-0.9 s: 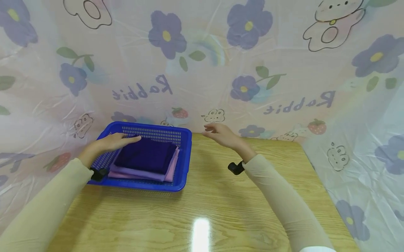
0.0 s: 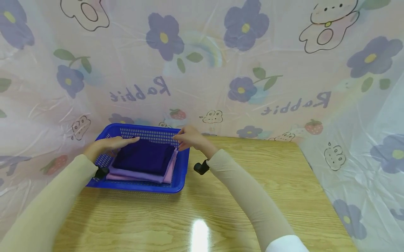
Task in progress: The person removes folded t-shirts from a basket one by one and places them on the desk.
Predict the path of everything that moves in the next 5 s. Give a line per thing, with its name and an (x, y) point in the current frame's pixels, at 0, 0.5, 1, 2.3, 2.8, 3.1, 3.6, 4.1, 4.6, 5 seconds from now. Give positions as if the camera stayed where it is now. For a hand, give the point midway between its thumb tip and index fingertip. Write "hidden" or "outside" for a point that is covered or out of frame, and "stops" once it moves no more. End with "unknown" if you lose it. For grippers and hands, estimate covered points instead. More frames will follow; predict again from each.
dark purple folded t-shirt: (145, 157) (145, 157) (145, 157) (143, 156) (143, 154) (141, 150) (143, 144) (154, 139) (170, 136) (184, 135)
left hand: (131, 140) (127, 142) (127, 142) (126, 146) (125, 144) (125, 143) (123, 135) (132, 130) (149, 127) (165, 130)
right hand: (175, 139) (172, 142) (169, 146) (167, 148) (168, 146) (169, 142) (173, 138) (181, 133) (197, 131) (210, 128)

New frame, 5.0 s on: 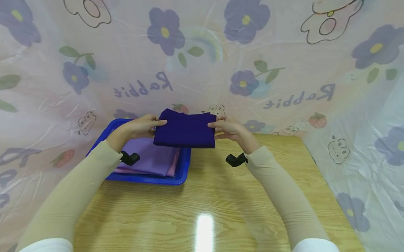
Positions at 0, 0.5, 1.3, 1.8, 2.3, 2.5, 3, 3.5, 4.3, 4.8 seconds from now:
dark purple folded t-shirt: (186, 130) (203, 128) (224, 128) (234, 131) (238, 135) (238, 136) (240, 140) (239, 144) (239, 147) (239, 148)
left hand: (167, 124) (184, 122) (205, 122) (217, 127) (222, 130) (223, 131) (225, 137) (223, 142) (223, 144) (220, 146)
right hand: (211, 123) (229, 122) (247, 122) (254, 126) (258, 130) (258, 131) (259, 135) (256, 139) (257, 143) (258, 143)

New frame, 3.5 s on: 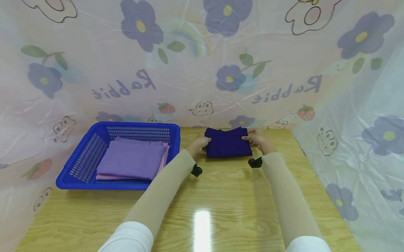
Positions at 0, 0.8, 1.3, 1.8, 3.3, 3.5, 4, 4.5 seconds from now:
left hand: (213, 140) (213, 142) (210, 145) (211, 137) (209, 113) (198, 110) (176, 108) (159, 105)
right hand: (246, 135) (247, 139) (248, 140) (253, 135) (236, 116) (228, 116) (206, 117) (189, 120)

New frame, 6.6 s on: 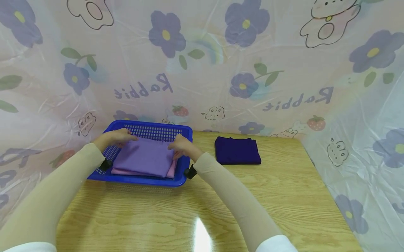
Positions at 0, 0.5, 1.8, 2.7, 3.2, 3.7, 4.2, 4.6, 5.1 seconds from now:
left hand: (134, 137) (128, 138) (128, 142) (126, 148) (129, 149) (130, 148) (128, 145) (130, 148) (127, 141)

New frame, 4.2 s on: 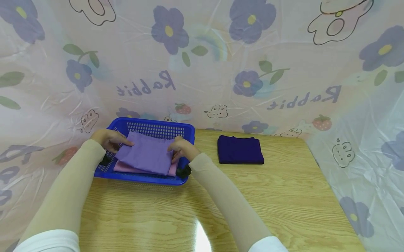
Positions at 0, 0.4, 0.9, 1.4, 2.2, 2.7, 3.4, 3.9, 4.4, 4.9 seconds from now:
lavender folded t-shirt: (146, 153) (146, 153) (147, 152) (147, 151) (146, 145) (149, 142) (161, 139) (173, 140) (191, 143) (209, 152)
left hand: (130, 143) (133, 145) (129, 138) (131, 141) (127, 137) (130, 135) (138, 132) (154, 133) (171, 135) (188, 144)
right hand: (173, 146) (173, 145) (172, 148) (170, 152) (173, 144) (178, 138) (190, 137) (203, 136) (222, 138) (241, 146)

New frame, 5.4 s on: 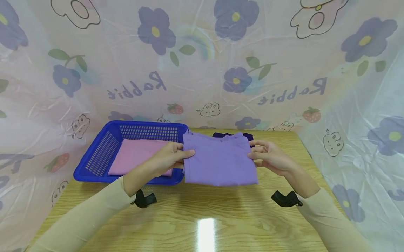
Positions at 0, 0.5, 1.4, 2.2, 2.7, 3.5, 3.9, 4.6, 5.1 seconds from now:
lavender folded t-shirt: (218, 159) (232, 166) (239, 178) (241, 186) (241, 187) stops
left hand: (195, 153) (209, 159) (217, 172) (221, 182) (222, 184) (218, 186) (214, 185) (210, 192) (211, 191)
right hand: (249, 151) (261, 158) (265, 172) (266, 179) (265, 181) (265, 183) (266, 182) (255, 170) (240, 160)

